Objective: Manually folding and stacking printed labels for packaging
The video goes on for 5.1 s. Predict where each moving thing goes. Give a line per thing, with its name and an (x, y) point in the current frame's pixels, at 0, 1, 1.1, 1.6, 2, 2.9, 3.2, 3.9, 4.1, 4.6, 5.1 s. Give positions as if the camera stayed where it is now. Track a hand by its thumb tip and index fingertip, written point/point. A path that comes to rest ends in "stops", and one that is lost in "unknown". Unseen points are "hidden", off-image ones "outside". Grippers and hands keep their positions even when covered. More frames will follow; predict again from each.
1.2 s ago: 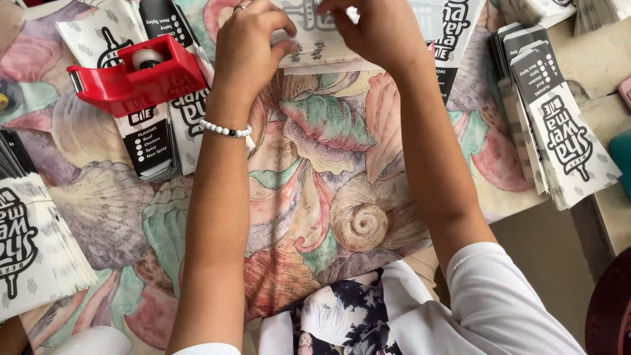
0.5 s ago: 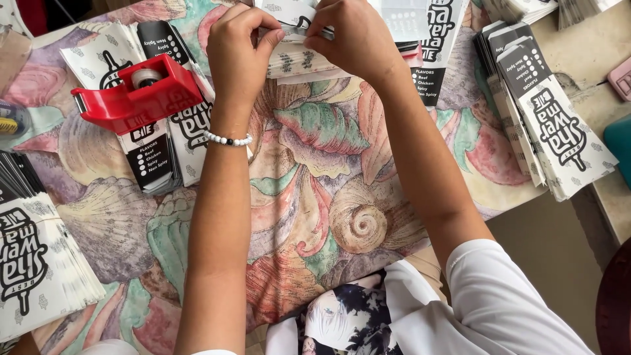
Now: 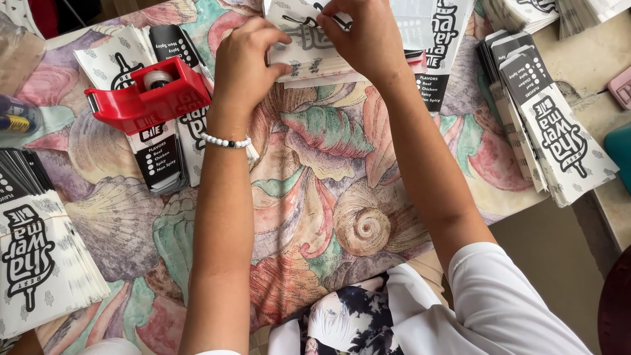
printed shawarma wrapper sheets: (340, 20) (339, 24) (335, 25) (339, 15) outside (385, 60) (383, 98) (388, 126) (387, 145) (394, 139) (389, 134)
left hand: (293, 64)/(286, 42) (272, 35)/(261, 13) (277, 38)/(264, 14) (285, 37)/(275, 39) outside (322, 126)/(315, 113) (311, 137)/(289, 102) (334, 154)/(337, 139) (334, 155)/(342, 142) (338, 157)/(340, 143) (340, 156)/(340, 142)
right hand: (321, 18)/(324, 23) (313, 38)/(315, 42) (309, 41)/(314, 44) (324, 17)/outside (324, 39)/(348, 29) (449, 80)/(444, 78) (457, 112)/(462, 103) (437, 148)/(459, 112) (440, 149)/(464, 114) (439, 157)/(462, 124) (429, 155)/(444, 142)

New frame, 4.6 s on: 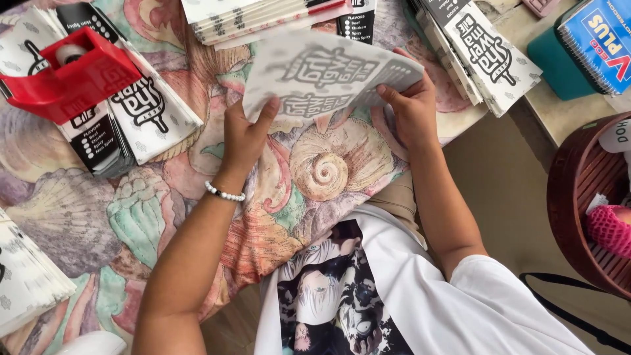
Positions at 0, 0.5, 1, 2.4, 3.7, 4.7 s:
printed shawarma wrapper sheets: (330, 79) (325, 76) (321, 86) (310, 76) (340, 160) (337, 159)
left hand: (277, 103)/(279, 93) (278, 102)/(278, 91) (272, 97)/(273, 91) (272, 102)/(275, 88) (283, 117)/(289, 107) (279, 115)/(276, 112)
right hand: (378, 90)/(394, 54) (370, 92)/(381, 76) (372, 95)/(380, 84) (331, 31)/(336, 25) (323, 109)/(320, 114) (330, 117)/(310, 109)

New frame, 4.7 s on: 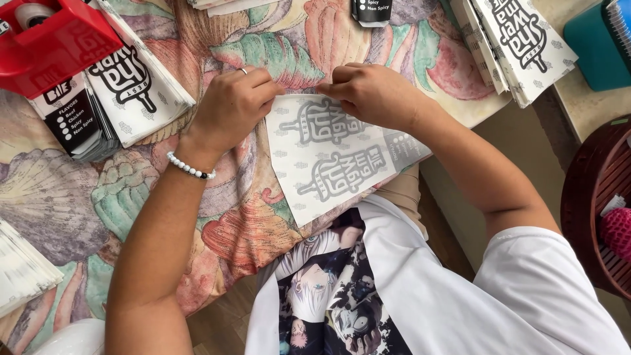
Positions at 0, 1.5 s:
left hand: (281, 96)/(278, 93) (291, 104)/(284, 98)
right hand: (337, 100)/(316, 90) (337, 101)/(298, 87)

